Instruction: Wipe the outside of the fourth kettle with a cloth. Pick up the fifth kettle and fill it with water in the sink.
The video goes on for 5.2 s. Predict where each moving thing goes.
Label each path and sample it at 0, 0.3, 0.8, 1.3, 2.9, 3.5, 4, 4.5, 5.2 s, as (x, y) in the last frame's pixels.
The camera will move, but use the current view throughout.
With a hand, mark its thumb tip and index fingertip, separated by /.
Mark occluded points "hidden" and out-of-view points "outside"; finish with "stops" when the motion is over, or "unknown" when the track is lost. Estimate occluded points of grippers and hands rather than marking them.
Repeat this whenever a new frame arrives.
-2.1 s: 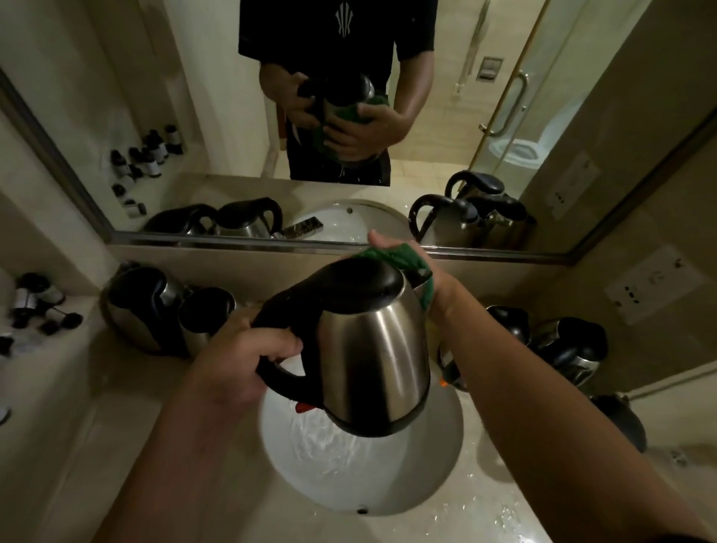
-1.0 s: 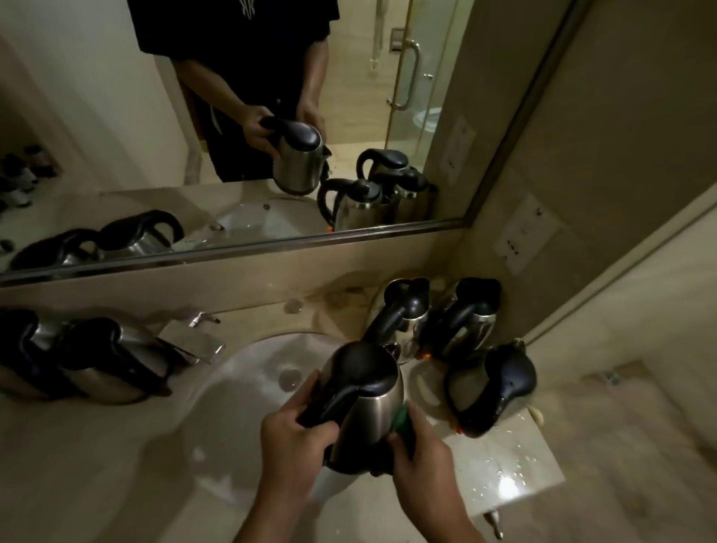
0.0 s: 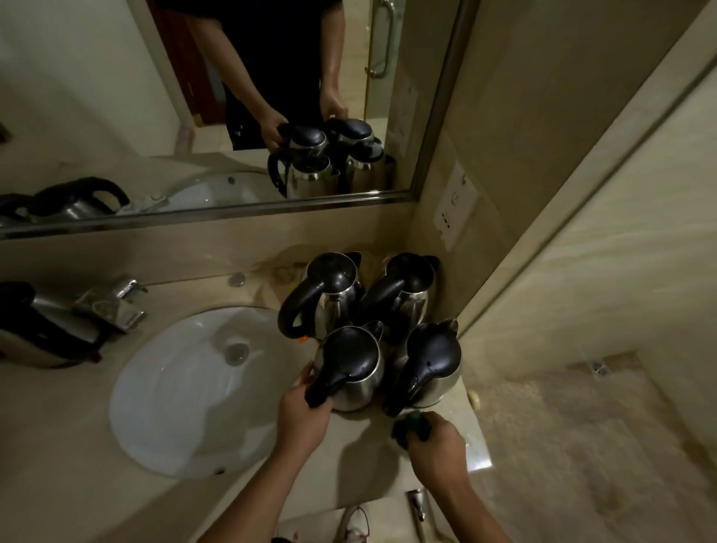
steel kettle with black lid and handle: (348, 367) (352, 365) (375, 361) stops
green cloth: (410, 428) (432, 423) (432, 423) hidden hidden hidden hidden hidden hidden
steel kettle with black lid and handle: (47, 327) (47, 327) (47, 327) (61, 327) (198, 379) (199, 373) (199, 363) (201, 362) (200, 356)
left hand: (329, 397)/(321, 365) (328, 400)/(309, 389) (84, 382)/(86, 384) (18, 326)/(21, 325) (140, 388)/(141, 369) (148, 375)/(141, 374) (148, 373)/(136, 373) (147, 372)/(138, 370) (149, 369)/(133, 381)
right hand: (408, 438)/(406, 431) (347, 397)/(356, 412) (153, 328)/(159, 319) (81, 308)/(81, 316) (144, 369)/(174, 337) (147, 375)/(170, 324) (135, 369)/(180, 324) stops

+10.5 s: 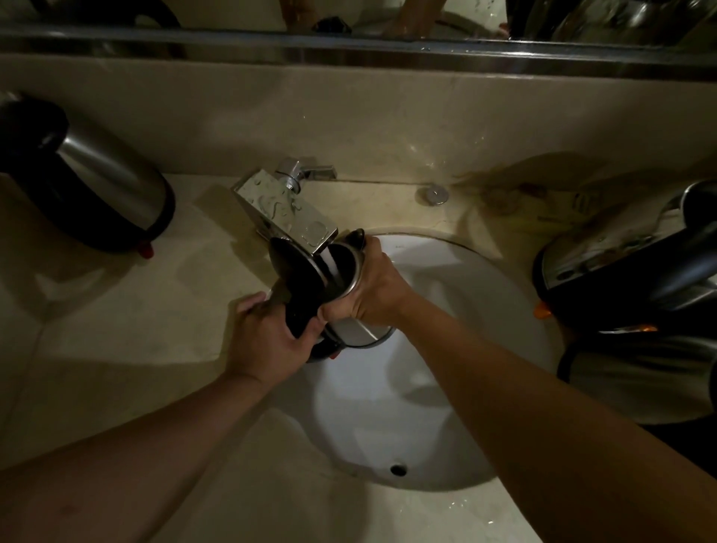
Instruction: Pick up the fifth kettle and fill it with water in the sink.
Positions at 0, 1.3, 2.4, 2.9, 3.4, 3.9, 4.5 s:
steel kettle with black lid and handle: (336, 293) (341, 296) (339, 296) (347, 297) (328, 304) (345, 314) (394, 349)
left hand: (316, 315)/(289, 329) (322, 320)/(296, 332) (319, 317)/(294, 326) (319, 322)/(297, 320) (315, 315)/(301, 332) (323, 339)/(303, 339) (397, 372)/(378, 352)
right hand: (313, 312)/(347, 243) (324, 317)/(357, 252) (320, 322)/(355, 247) (333, 144)/(344, 158) (315, 218)/(324, 188) (362, 395)/(367, 320) (605, 504)/(594, 516)

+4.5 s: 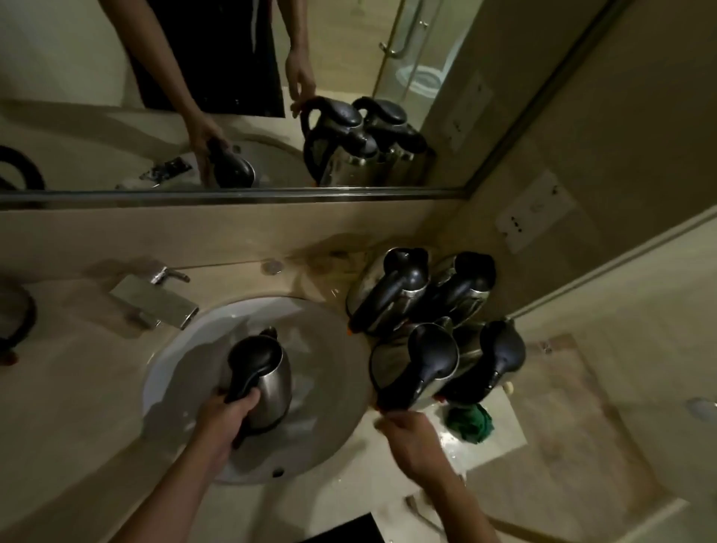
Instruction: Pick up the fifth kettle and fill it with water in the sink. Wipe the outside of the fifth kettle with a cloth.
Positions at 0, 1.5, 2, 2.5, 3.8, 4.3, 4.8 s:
green cloth: (468, 422) (259, 273) (174, 298) (142, 245) (305, 304) (292, 309) (281, 312)
steel kettle with black lid and handle: (259, 378) (217, 352) (157, 345) (123, 328) (190, 324) (145, 307) (194, 295)
left hand: (262, 393)/(249, 385) (209, 364)/(215, 379) (143, 337)/(162, 371) (121, 322)/(153, 349) (99, 381)/(126, 370) (116, 326)/(106, 370) (168, 353)/(169, 314)
right hand: (383, 427)/(378, 435) (249, 314)/(246, 257) (184, 369)/(149, 308) (141, 285)/(124, 223) (247, 263)/(228, 278) unknown

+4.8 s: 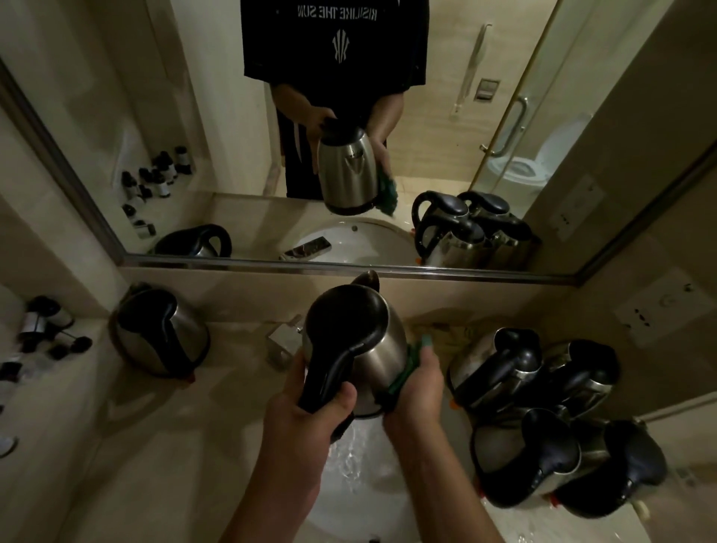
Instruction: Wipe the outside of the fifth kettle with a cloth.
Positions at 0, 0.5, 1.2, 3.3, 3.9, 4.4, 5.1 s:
green cloth: (404, 374) (396, 345) (332, 341) (399, 422) (541, 508) outside outside
steel kettle with black lid and handle: (354, 349) (342, 348) (333, 376) (407, 337) (656, 536) outside outside
left hand: (356, 390)/(344, 361) (341, 363)/(345, 359) (347, 414)/(354, 408) (348, 359)/(351, 372) (497, 537)/(490, 492) outside outside/(602, 539)
right hand: (415, 338)/(388, 340) (370, 388)/(384, 340) (335, 373)/(319, 332) (401, 372)/(355, 370) (547, 517)/(528, 493) outside outside

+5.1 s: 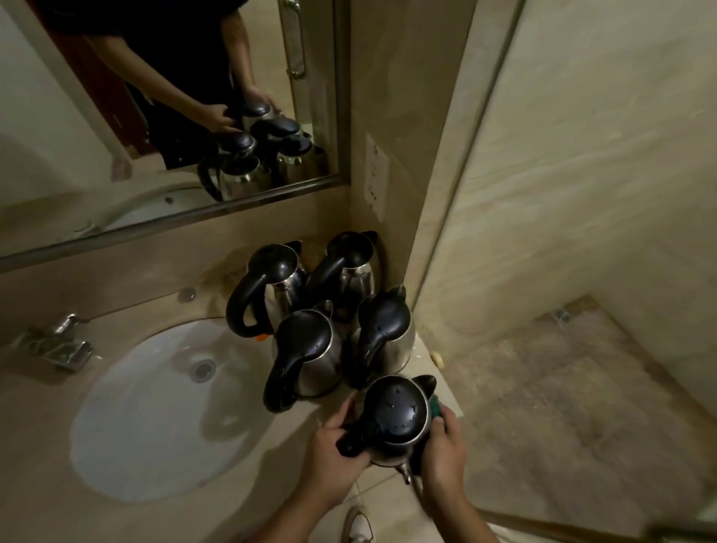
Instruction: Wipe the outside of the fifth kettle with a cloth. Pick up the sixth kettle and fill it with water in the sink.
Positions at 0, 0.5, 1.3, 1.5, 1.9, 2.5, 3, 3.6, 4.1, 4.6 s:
green cloth: (432, 412) (404, 460) hidden hidden hidden hidden hidden hidden hidden hidden
steel kettle with black lid and handle: (392, 420) (408, 417) (330, 421) hidden hidden hidden hidden hidden hidden hidden
steel kettle with black lid and handle: outside outside outside outside outside (22, 414) (118, 431) (149, 390) (162, 406) (171, 404)
left hand: (376, 452)/(361, 399) (390, 450)/(384, 431) (16, 413)/(76, 387) outside outside outside (31, 450)/(9, 463) (72, 399)/(65, 418) (103, 415)/(75, 392) (111, 425)/(96, 443)
right hand: (434, 421)/(425, 398) (367, 465)/(367, 453) (147, 370)/(118, 374) outside outside (4, 330)/outside (72, 315)/(59, 327) (82, 393)/(112, 342) (86, 414)/(131, 343) (114, 427)/(142, 363)

